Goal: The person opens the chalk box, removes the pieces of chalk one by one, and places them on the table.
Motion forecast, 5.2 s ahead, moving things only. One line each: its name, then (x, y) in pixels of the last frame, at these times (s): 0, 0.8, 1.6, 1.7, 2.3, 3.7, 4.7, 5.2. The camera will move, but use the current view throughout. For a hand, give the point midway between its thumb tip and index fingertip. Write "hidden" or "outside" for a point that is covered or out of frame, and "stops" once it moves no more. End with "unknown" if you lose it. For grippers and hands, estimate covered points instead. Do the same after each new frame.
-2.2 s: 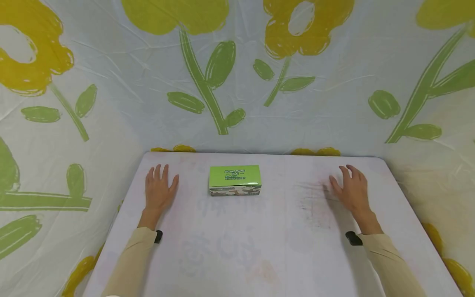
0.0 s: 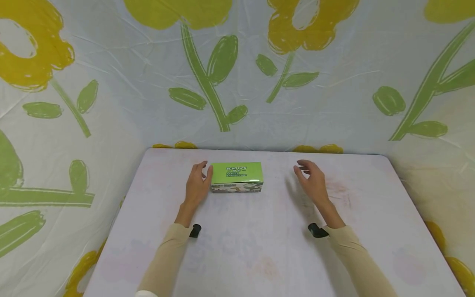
green cardboard chalk box: (237, 177) (240, 178) (250, 182) stops
left hand: (217, 165) (225, 168) (235, 174) (237, 177) (238, 182) stops
right hand: (304, 165) (286, 169) (279, 174) (279, 174) (277, 176) (262, 183) (262, 181) (262, 177)

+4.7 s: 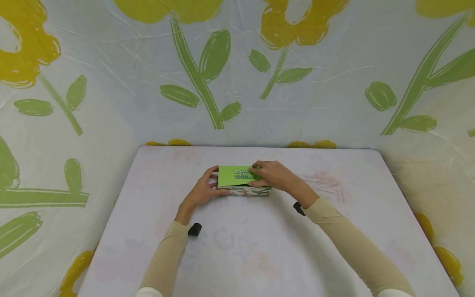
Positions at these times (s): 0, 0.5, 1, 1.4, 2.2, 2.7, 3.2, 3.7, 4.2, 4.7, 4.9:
right hand: (258, 178) (258, 175) (259, 172) (273, 168) (278, 165) (277, 160) (275, 160) (275, 165) (276, 162) (278, 165) (276, 171)

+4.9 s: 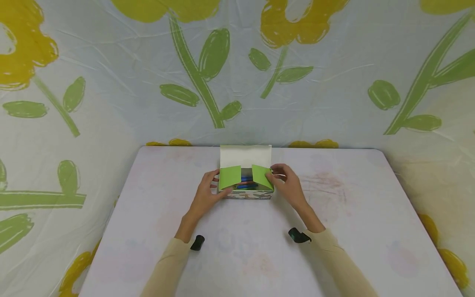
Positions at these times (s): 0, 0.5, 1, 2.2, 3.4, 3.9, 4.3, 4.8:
left hand: (234, 180) (234, 182) (232, 183) (222, 188) (225, 189) (238, 190) stops
right hand: (277, 171) (273, 182) (278, 182) (289, 188) (282, 190) (286, 188) (284, 190) (271, 184)

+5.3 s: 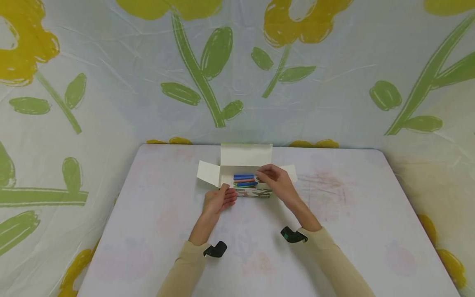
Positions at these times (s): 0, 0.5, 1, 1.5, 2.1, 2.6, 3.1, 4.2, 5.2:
pink chalk stick: (245, 181) (245, 181) hidden hidden (243, 181) (252, 173) (267, 166) (303, 160) (308, 182)
right hand: (265, 173) (254, 174) (249, 178) (248, 184) (250, 185) (258, 174) (274, 165) (312, 157) (317, 179)

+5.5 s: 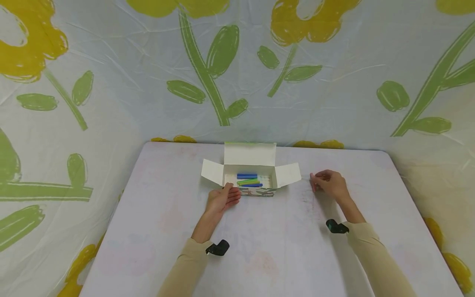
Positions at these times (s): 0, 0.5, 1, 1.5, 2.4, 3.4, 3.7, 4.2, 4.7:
blue chalk stick: (252, 186) (252, 186) (252, 186) (252, 186) (252, 186) (250, 182) (250, 181) (258, 175) (273, 167)
right hand: (323, 178) (320, 163) (300, 155) (273, 163) (260, 183) (259, 187) (257, 182) (265, 176) (280, 168)

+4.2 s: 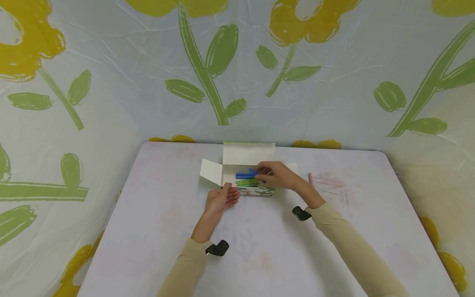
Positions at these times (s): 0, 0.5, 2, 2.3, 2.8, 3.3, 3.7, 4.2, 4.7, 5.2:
blue chalk stick: (257, 175) (272, 167) (320, 172) (321, 179) (317, 183) stops
right hand: (264, 175) (279, 167) (328, 172) (329, 178) (327, 181) (325, 170) (317, 159) (297, 155) (272, 165) (257, 176)

